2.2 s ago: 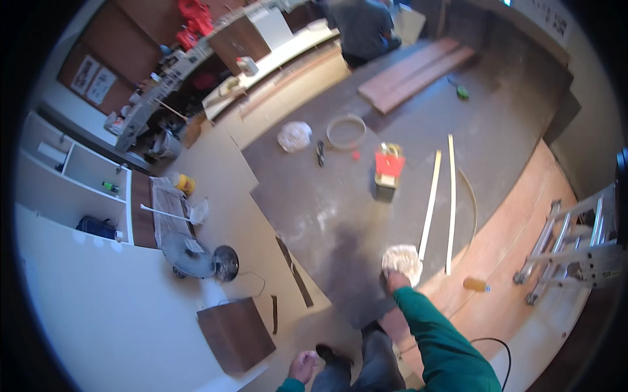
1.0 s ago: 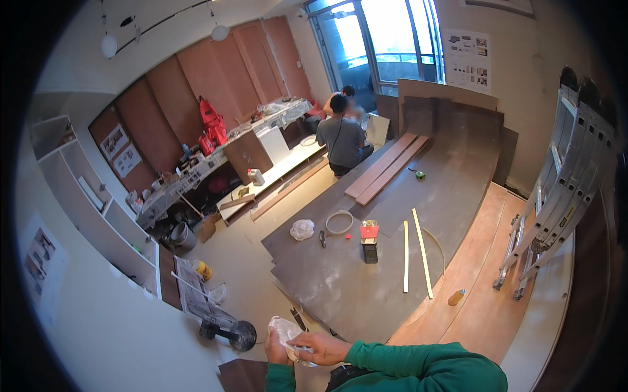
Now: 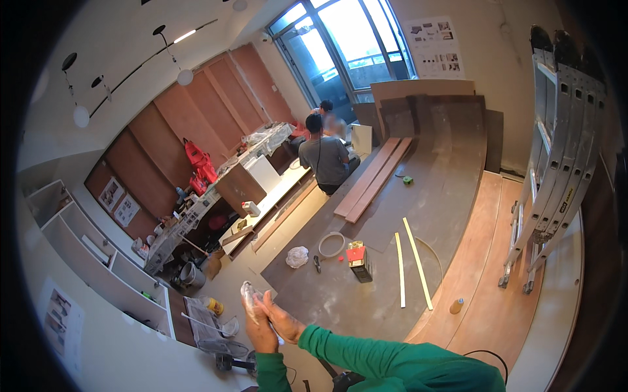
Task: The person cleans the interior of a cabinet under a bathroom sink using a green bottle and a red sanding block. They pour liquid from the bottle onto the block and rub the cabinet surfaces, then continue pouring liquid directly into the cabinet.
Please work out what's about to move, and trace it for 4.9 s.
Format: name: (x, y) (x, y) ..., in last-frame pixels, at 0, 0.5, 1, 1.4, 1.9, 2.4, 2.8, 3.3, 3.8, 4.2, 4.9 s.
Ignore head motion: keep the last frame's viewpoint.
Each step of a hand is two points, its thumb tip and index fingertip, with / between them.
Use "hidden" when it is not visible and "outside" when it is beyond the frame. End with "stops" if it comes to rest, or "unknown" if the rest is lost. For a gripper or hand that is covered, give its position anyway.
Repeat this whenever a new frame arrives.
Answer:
crumpled stained white rag: (251, 302) (255, 304) (251, 305) (243, 327) (228, 337) (214, 352) (217, 372) (210, 368) (273, 374) (314, 359) (334, 321)
left hand: (256, 307)/(248, 295) (257, 309)/(262, 301) (234, 299)/(243, 290) (217, 318)/(231, 304) (220, 339)/(225, 329) (210, 357)/(216, 347) (212, 377)/(219, 371) (208, 372)/(214, 360) (250, 364)/(259, 355) (289, 353)/(304, 352) (304, 343)/(293, 333)
right hand: (268, 293)/(253, 297) (247, 310)/(247, 286) (261, 334)/(252, 315) (308, 274)/(256, 302) (223, 332)/(228, 340) (207, 348)/(221, 351) (202, 363)/(220, 357) (204, 381)/(216, 362) (288, 385)/(301, 386) (383, 345)/(392, 361) (316, 321)/(316, 334)

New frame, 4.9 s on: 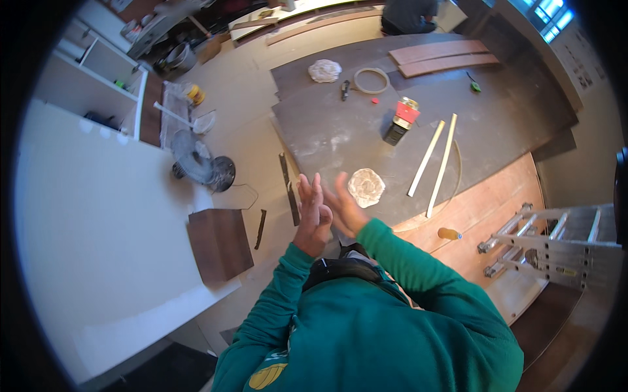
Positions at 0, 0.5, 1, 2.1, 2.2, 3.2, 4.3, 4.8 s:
left hand: (324, 204)/(309, 178) (162, 266)/(156, 261) (177, 367)/(178, 381) (140, 377)/(145, 386) (139, 376)/(144, 385) (122, 370)/(120, 357) (108, 353)/(103, 348) (110, 359)/(107, 349)
right hand: (352, 179)/(329, 186) (177, 283)/(187, 289) (171, 382)/(184, 383) (136, 381)/(151, 384) (135, 380)/(150, 384) (115, 355)/(121, 356) (113, 363)/(117, 357) (109, 356)/(115, 357)

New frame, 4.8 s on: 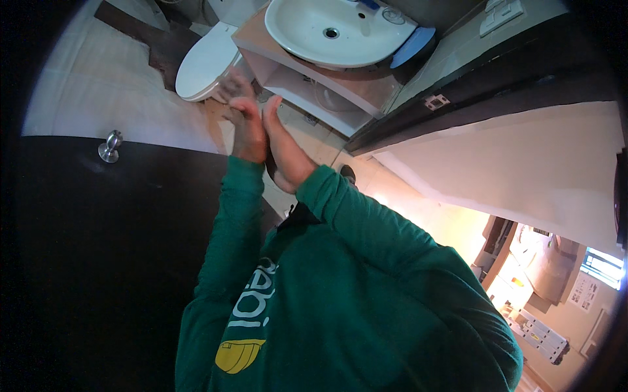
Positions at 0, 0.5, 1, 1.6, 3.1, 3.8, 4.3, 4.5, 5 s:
left hand: (242, 103)/(230, 72) (220, 80)/(238, 79) (308, 100)/(307, 81) (323, 115)/(324, 111) (516, 257)/(505, 259) (542, 306)/(542, 302) (552, 295)/(545, 296) (557, 286)/(551, 290) (566, 246)/(562, 247)
right hand: (283, 98)/(235, 114) (366, 85)/(287, 100) (402, 79)/(302, 95) (390, 113)/(317, 113) (519, 270)/(508, 272) (544, 311)/(543, 279) (555, 298)/(553, 276) (556, 289)/(554, 271) (565, 249)/(559, 233)

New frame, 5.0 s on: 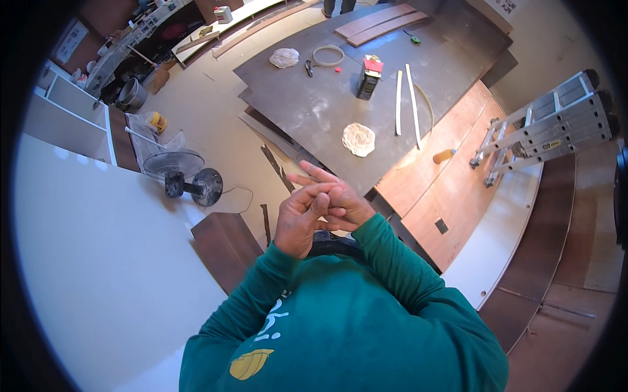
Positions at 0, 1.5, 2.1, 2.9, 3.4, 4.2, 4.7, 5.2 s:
flat red plastic scraper: (373, 66) (377, 71) (377, 65) outside outside outside outside outside
left hand: (324, 190)/(334, 190) (230, 304)/(221, 306) (252, 280)/(249, 290) (288, 377)/(284, 372) outside outside outside outside
right hand: (337, 191)/(303, 169) (373, 79)/(386, 88) (374, 69)/(381, 72) (257, 377)/(260, 378) outside/(257, 391) outside outside outside/(150, 389)

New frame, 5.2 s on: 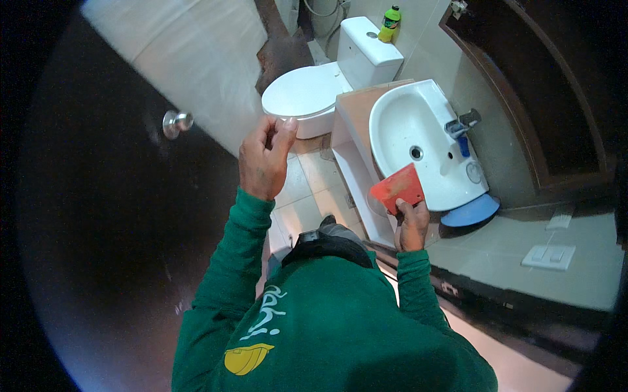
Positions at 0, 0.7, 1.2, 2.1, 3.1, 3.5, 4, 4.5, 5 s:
flat red plastic scraper: (398, 188) (398, 153) (372, 189) (341, 267) (332, 252) (325, 256) (295, 259) (293, 200) (265, 195)
green Mountain Dew bottle: (390, 24) (390, 24) (384, 18) (394, 207) (381, 206) (361, 220) (334, 235) (346, 225) (296, 155)
left hand: (298, 122)/(292, 132) (385, 42)/(373, 28) (387, 30)/(382, 21) (366, 188)/(380, 192) (367, 196)/(363, 204) (330, 207)/(330, 219) (318, 226)/(317, 229) (337, 214)/(338, 217) (288, 151)/(290, 149)
right hand: (400, 200)/(404, 191) (395, 161)/(403, 161) (362, 188)/(369, 192) (335, 269)/(336, 268) (329, 246)/(329, 250) (320, 250)/(322, 255) (290, 253)/(292, 255) (290, 196)/(289, 196) (262, 192)/(255, 191)

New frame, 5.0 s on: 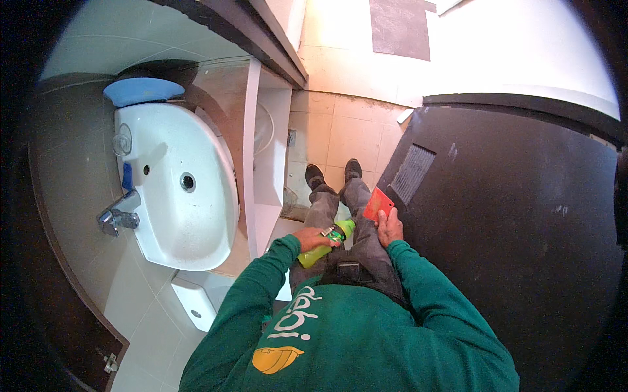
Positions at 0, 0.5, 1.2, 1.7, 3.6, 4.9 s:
flat red plastic scraper: (379, 206) (380, 204) (369, 138) (330, 117) (319, 129) (312, 140)
green Mountain Dew bottle: (328, 242) (317, 240) (317, 170) (306, 147) (275, 136) (271, 135)
left hand: (331, 244)/(327, 239) (320, 241)/(323, 240) (309, 182)/(307, 169) (299, 164)/(298, 141) (267, 139)/(265, 129) (266, 129)/(257, 126)
right hand: (381, 211)/(386, 215) (385, 206)/(384, 208) (370, 145)/(370, 142) (333, 122)/(332, 119) (324, 132)/(320, 124) (317, 141)/(315, 139)

